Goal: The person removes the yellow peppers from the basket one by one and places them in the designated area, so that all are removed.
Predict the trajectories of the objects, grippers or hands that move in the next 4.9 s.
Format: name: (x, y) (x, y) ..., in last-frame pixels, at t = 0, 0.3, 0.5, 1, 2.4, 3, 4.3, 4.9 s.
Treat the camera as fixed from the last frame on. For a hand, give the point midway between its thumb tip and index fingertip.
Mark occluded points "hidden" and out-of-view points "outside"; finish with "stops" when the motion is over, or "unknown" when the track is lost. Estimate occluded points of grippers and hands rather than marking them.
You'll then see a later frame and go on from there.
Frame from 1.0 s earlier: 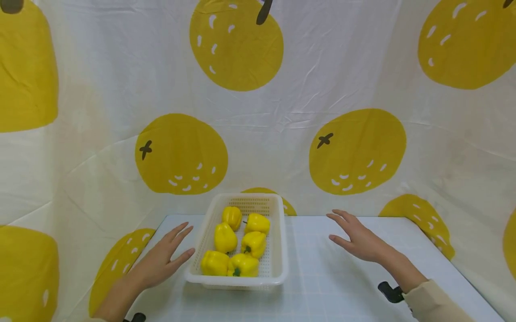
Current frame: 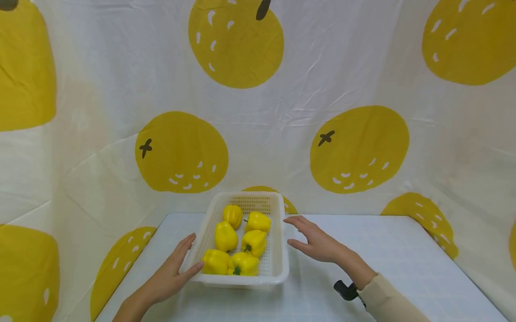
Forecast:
yellow bell pepper: (255, 242) (255, 242) (255, 242) (255, 242) (257, 241) (254, 237) (260, 219) (277, 214)
right hand: (285, 234) (276, 236) (271, 238) (260, 240) (253, 245) (252, 237) (263, 216) (281, 210)

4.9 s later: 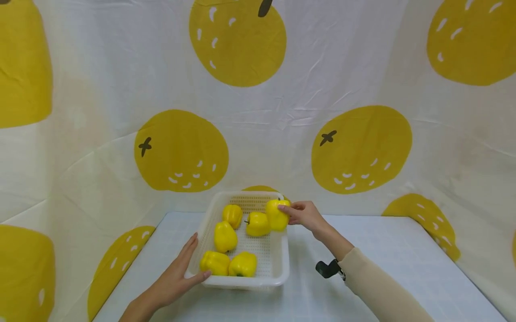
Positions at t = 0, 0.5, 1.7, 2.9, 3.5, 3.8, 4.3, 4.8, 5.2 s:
yellow bell pepper: (277, 215) (292, 211) (301, 225) stops
right hand: (282, 211) (296, 207) (307, 221) (307, 221) (313, 218) (310, 222) (302, 230) (289, 236) (273, 242)

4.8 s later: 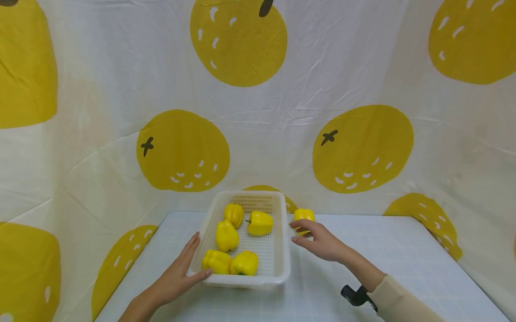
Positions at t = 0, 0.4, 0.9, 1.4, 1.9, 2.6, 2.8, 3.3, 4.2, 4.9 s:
yellow bell pepper: (244, 264) (244, 264) (244, 264) (244, 264) (245, 265) (244, 257) (244, 250) (248, 239) (284, 221) (313, 223)
right hand: (290, 235) (274, 241) (249, 252) (241, 262) (243, 270) (241, 258) (241, 249) (247, 235) (284, 215) (316, 217)

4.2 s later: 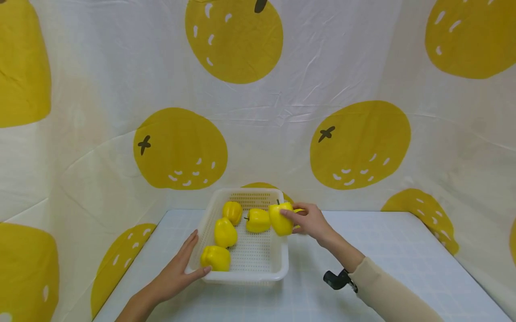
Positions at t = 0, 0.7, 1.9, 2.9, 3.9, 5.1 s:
yellow bell pepper: (281, 218) (310, 220) (327, 218) stops
right hand: (282, 212) (313, 213) (333, 214) (334, 213) (338, 217) (295, 226)

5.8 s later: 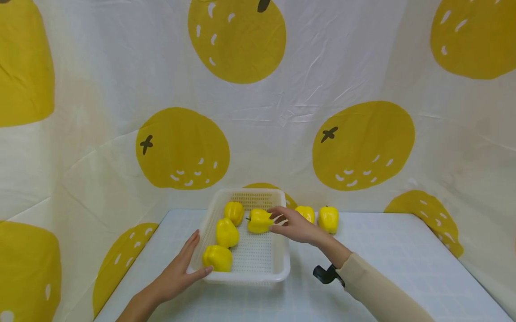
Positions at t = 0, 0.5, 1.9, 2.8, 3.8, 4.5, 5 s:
yellow bell pepper: (260, 221) (260, 221) (258, 227) (253, 214) (275, 205) (297, 215) (322, 215)
right hand: (267, 223) (257, 221) (257, 226) (255, 211) (280, 204) (302, 213) (331, 214)

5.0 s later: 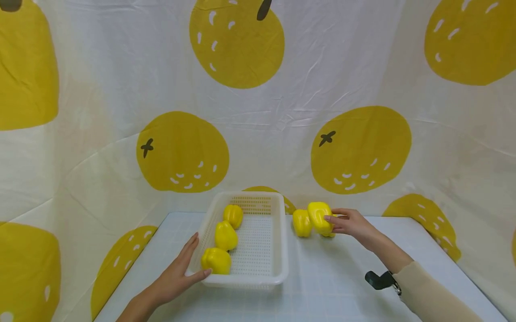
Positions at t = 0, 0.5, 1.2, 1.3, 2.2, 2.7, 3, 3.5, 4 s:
yellow bell pepper: (320, 217) (344, 216) (356, 219) (357, 219) (348, 221) stops
right hand: (329, 217) (355, 215) (365, 216) (365, 217) (352, 222) (358, 222) (359, 221) (341, 221) (317, 227)

